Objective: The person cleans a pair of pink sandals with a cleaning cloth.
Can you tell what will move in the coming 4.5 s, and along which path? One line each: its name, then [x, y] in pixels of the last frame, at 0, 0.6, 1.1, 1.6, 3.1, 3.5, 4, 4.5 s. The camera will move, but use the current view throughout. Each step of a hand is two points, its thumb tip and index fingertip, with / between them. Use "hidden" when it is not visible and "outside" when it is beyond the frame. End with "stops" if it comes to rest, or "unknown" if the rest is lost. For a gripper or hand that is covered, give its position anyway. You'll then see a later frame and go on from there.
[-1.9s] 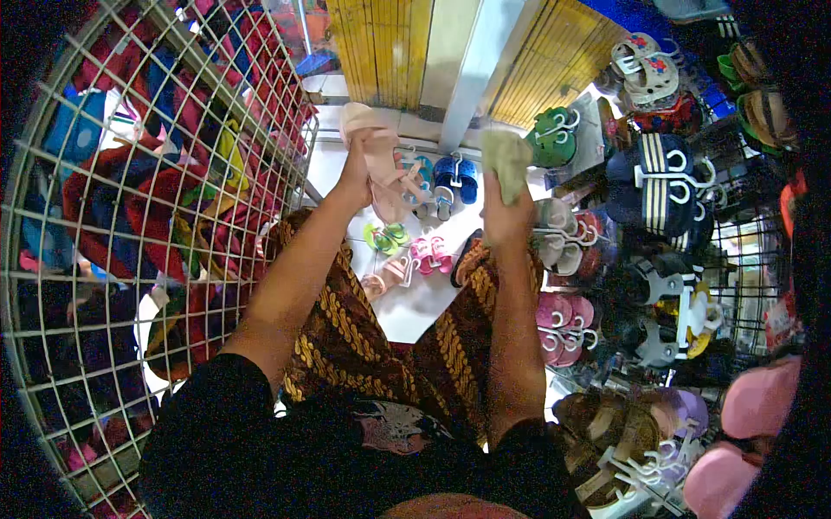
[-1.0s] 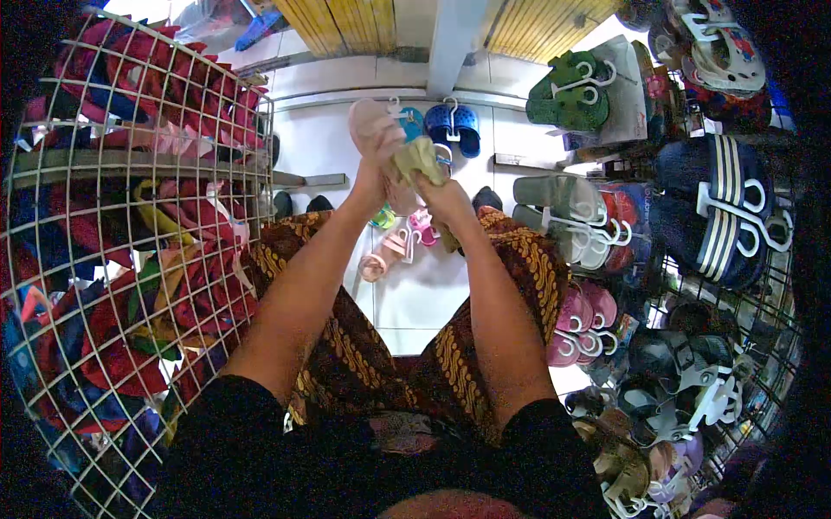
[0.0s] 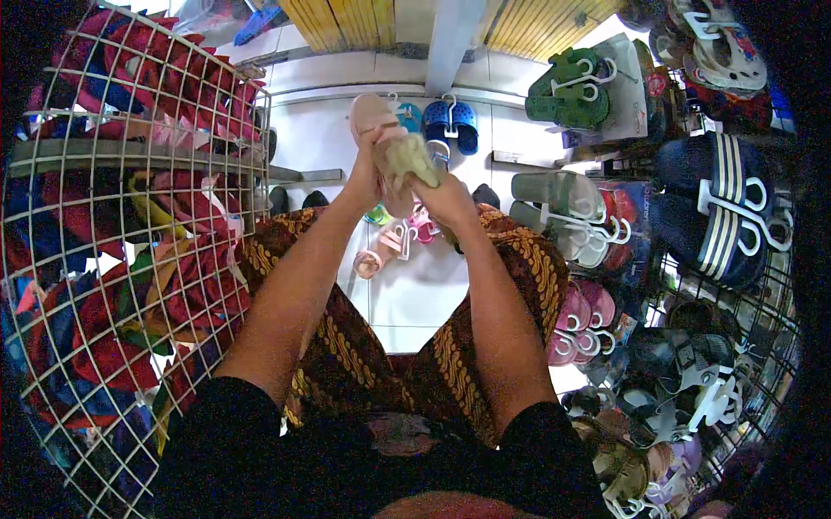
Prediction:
pale pink strappy sandal: [383, 148] [382, 137] [392, 142] [391, 144] [376, 157] [388, 175] [391, 166] [381, 172]
yellow-green cleaning cloth: [413, 165] [411, 182] [418, 165] [410, 164] [438, 191] [443, 191] [462, 176] [461, 200]
left hand: [375, 127]/[406, 134] [377, 130]/[404, 132] [390, 133]/[414, 138] [390, 135]/[417, 142] [343, 125]/[365, 131] [368, 129]/[400, 149] [375, 128]/[404, 144] [367, 135]/[403, 142]
right hand: [414, 176]/[428, 177] [404, 178]/[409, 186] [411, 177]/[432, 152] [408, 182]/[422, 153] [455, 150]/[425, 154] [461, 150]/[423, 154] [497, 142]/[463, 136] [485, 155]/[439, 159]

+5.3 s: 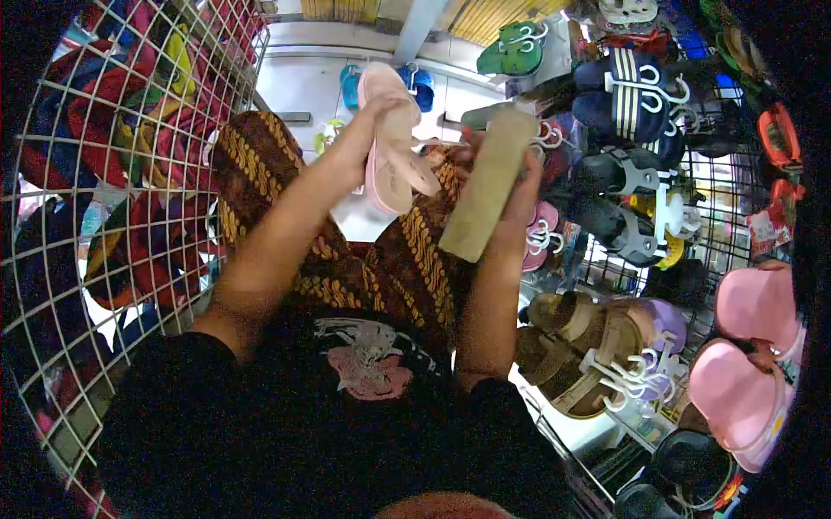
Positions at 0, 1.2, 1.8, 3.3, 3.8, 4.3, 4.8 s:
pale pink strappy sandal: [392, 143] [390, 163] [394, 166] [364, 148] stops
pale pink strappy sandal: [339, 180] [339, 180] [339, 180] [339, 180] [341, 186] [343, 199] [327, 168]
yellow-green cleaning cloth: [488, 183] [416, 229] [412, 236] [461, 245] [468, 243] [461, 225] [450, 240]
left hand: [393, 98]/[411, 114] [378, 145]/[411, 150] [375, 145]/[420, 151] [372, 149]/[374, 149] [328, 182]/[339, 187] [347, 199]/[346, 208] [342, 164]/[339, 174]
right hand: [529, 145]/[483, 126] [412, 250]/[431, 224] [405, 256]/[424, 235] [477, 225]/[468, 225] [494, 223]/[463, 228] [477, 203]/[466, 210] [468, 214]/[465, 215]

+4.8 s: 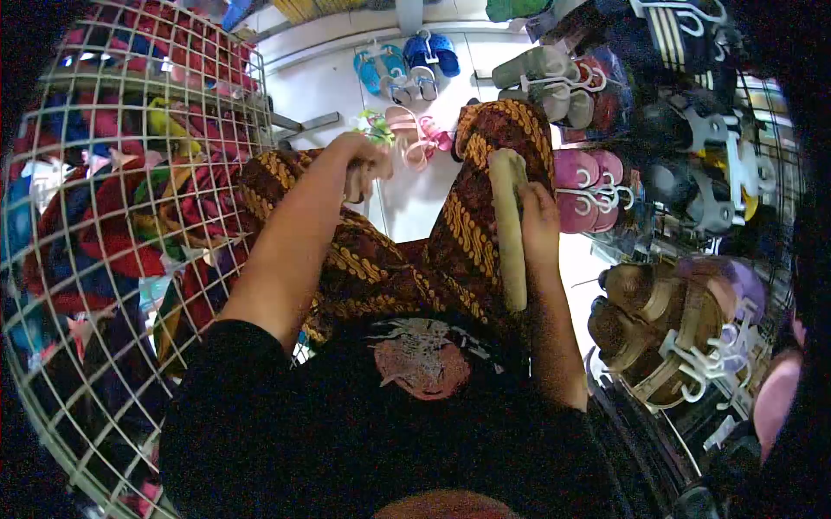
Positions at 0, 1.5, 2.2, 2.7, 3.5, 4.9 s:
pale pink strappy sandal: [362, 175] [333, 14] [344, 23] [333, 43] [300, 45] [438, 199]
yellow-green cleaning cloth: [509, 223] [400, 68] [416, 54] [424, 65] [389, 106] [495, 245]
white plastic sandal hangers: hidden [381, 5] [403, 31] [397, 48] [416, 89] [416, 89]
left hand: [378, 163]/[378, 175] [319, 38]/[320, 38] [335, 40]/[329, 41] [318, 49]/[312, 51] [292, 46]/[305, 37] [444, 218]/[450, 164]
right hand: [522, 192]/[520, 190] [383, 32]/[378, 42] [406, 25]/[412, 27] [405, 38]/[404, 51] [367, 76]/[369, 100] [503, 294]/[508, 252]

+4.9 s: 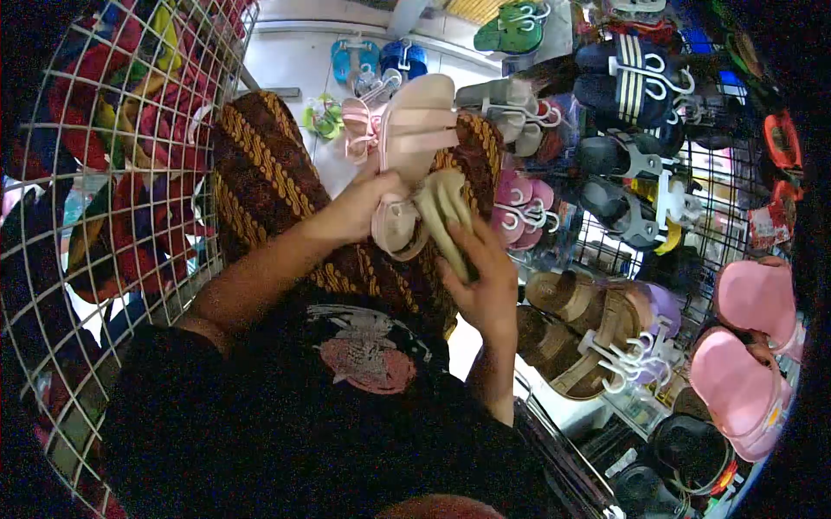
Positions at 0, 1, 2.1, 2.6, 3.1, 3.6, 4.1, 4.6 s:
pale pink strappy sandal: [409, 162] [424, 195] [402, 242] [403, 239] [406, 239] [401, 240] [405, 243] [411, 224]
yellow-green cleaning cloth: [447, 218] [439, 216] [481, 253] [478, 231] [479, 256] [452, 234] [458, 242] [486, 296]
left hand: [407, 183]/[421, 140] [399, 174]/[429, 175] [427, 212]/[406, 233] [429, 213]/[411, 236] [432, 216]/[414, 229] [423, 211]/[406, 231] [420, 219]/[404, 237] [423, 186]/[422, 224]
right hand: [445, 267]/[458, 226] [429, 247]/[442, 217] [464, 276]/[479, 250] [466, 260]/[475, 239] [468, 285]/[477, 265] [436, 259]/[457, 231] [446, 275]/[466, 243] [474, 319]/[490, 289]

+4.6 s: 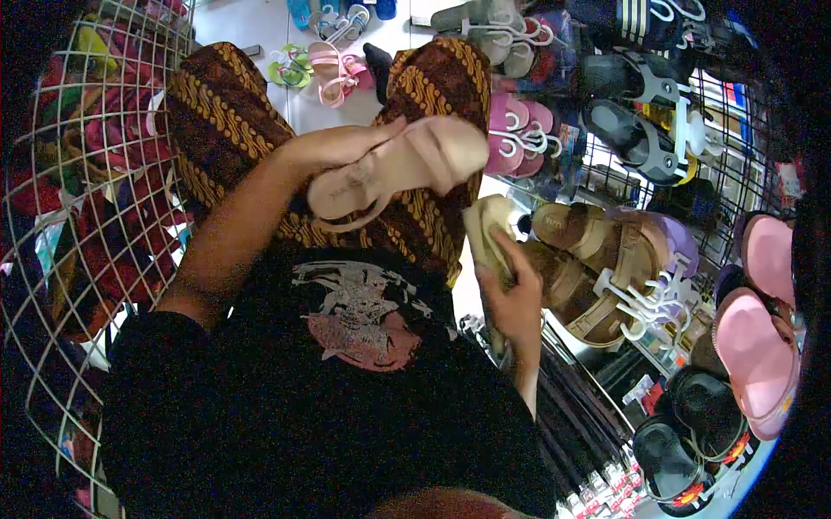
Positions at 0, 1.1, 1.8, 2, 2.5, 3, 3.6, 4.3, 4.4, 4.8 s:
pale pink strappy sandal: [396, 166] [404, 110] [358, 76] [355, 66] [384, 66] [383, 76] [364, 76] [379, 79] [374, 79] [392, 88]
yellow-green cleaning cloth: [490, 240] [410, 147] [423, 145] [397, 164] [420, 180] [447, 191] [429, 207] [410, 140] [416, 137] [422, 123]
left hand: [402, 122]/[409, 164] [358, 101]/[403, 106] [310, 60]/[369, 52] [301, 65]/[364, 56] [377, 92]/[380, 52] [372, 104]/[393, 60] [377, 111]/[400, 103] [385, 139]/[410, 101] [394, 144]/[412, 101] [386, 167]/[411, 142]
right hand: [478, 267]/[493, 231] [404, 174]/[419, 131] [411, 188]/[432, 149] [394, 203]/[408, 163] [415, 181]/[430, 143] [471, 158]/[434, 155] [417, 183]/[413, 155] [405, 170]/[425, 131] [412, 171]/[430, 133] [408, 159]/[431, 115]

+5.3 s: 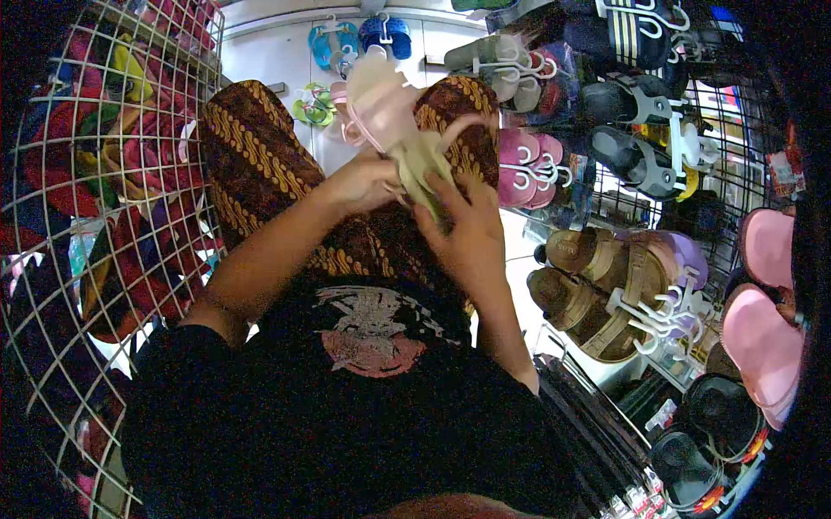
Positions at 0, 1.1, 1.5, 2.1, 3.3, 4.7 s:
pale pink strappy sandal: [390, 125] [402, 128] [403, 129] [406, 128] [417, 148] [390, 149]
yellow-green cleaning cloth: [423, 173] [444, 201] [439, 209] [443, 177] [431, 173] [412, 184]
left hand: [409, 178]/[432, 149] [418, 186]/[437, 167] [417, 187]/[439, 160] [411, 192]/[432, 174] [408, 205]/[422, 202] [372, 132]/[397, 85]
right hand: [428, 207]/[438, 174] [457, 237]/[463, 208] [447, 247]/[451, 218] [452, 222]/[459, 185] [421, 191]/[455, 139] [419, 228]/[416, 185]

